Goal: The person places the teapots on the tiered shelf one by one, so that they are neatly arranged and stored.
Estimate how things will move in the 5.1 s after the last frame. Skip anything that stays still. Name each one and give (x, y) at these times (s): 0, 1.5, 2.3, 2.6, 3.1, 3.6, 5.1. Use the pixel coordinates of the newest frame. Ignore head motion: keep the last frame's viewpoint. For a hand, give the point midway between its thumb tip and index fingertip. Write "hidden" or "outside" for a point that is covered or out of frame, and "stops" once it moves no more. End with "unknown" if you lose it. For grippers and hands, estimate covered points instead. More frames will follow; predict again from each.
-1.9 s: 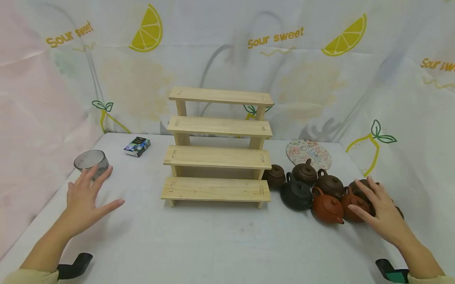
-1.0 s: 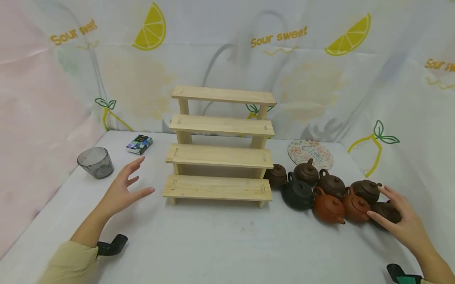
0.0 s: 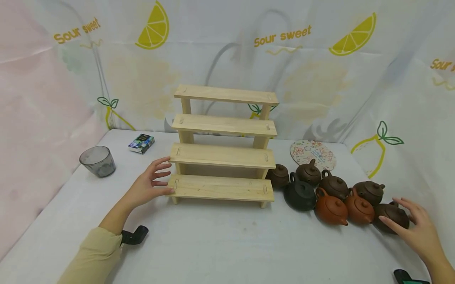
round dark brown clay teapot: (391, 218) (394, 216) (373, 194) (357, 185) (331, 170) (308, 159) (243, 119)
right hand: (387, 207) (390, 203) (368, 186) (352, 179) (326, 165) (303, 155) (235, 116)

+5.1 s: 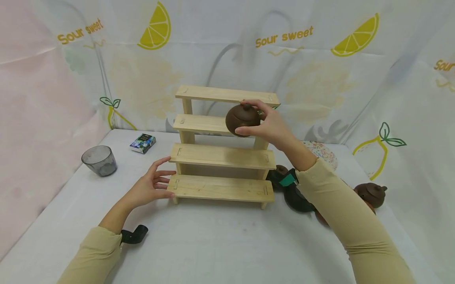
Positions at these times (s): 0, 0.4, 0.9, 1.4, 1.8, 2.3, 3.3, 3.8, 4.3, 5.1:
round dark brown clay teapot: (243, 120) (220, 100) (201, 84) stops
right hand: (236, 116) (211, 94) (191, 76) (193, 84) (194, 85) (217, 97) (265, 125) (292, 140) (314, 155) (346, 181)

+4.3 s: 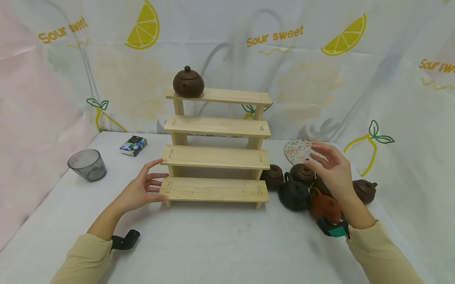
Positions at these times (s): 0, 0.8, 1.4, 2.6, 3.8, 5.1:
small reddish-brown clay teapot: (353, 209) (353, 209) (353, 209) (354, 213) (348, 187) (299, 141)
right hand: (306, 155) (338, 179) (350, 197) (350, 212) (343, 185) (293, 136)

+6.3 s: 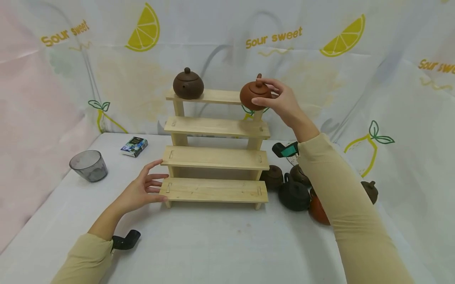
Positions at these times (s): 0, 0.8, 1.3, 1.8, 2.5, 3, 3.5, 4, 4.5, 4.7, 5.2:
small reddish-brown clay teapot: (255, 95) (243, 89) stops
right hand: (252, 89) (240, 82) (241, 86) (255, 93) (276, 114) (289, 130) (302, 147) (315, 167) (322, 185) (325, 192) (326, 203)

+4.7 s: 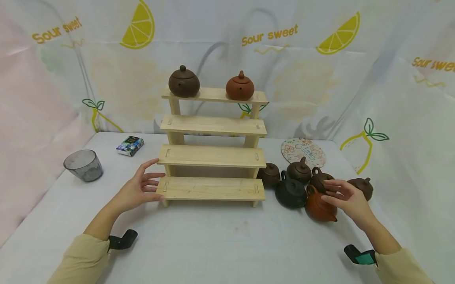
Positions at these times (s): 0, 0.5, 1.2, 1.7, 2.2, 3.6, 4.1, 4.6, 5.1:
orange-red clay teapot: (321, 206) (321, 207) (320, 214) (319, 214) (321, 212) (297, 176) (272, 161) (246, 148) (218, 137)
right hand: (321, 189) (322, 200) (318, 209) (317, 209) (318, 206) (293, 170) (267, 155) (240, 142) (213, 130)

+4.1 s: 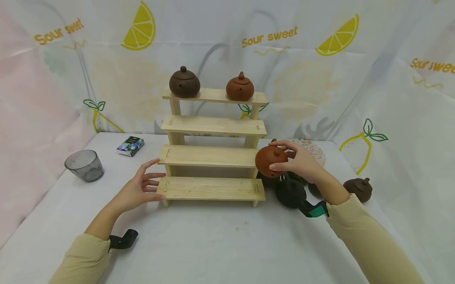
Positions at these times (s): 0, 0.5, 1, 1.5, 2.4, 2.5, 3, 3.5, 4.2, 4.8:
orange-red clay teapot: (272, 161) (246, 148) (219, 137) (198, 124) (184, 118) stops
right hand: (267, 155) (240, 142) (213, 130) (192, 117) (175, 111) (177, 113) (177, 113) (190, 117) (218, 131) (235, 148)

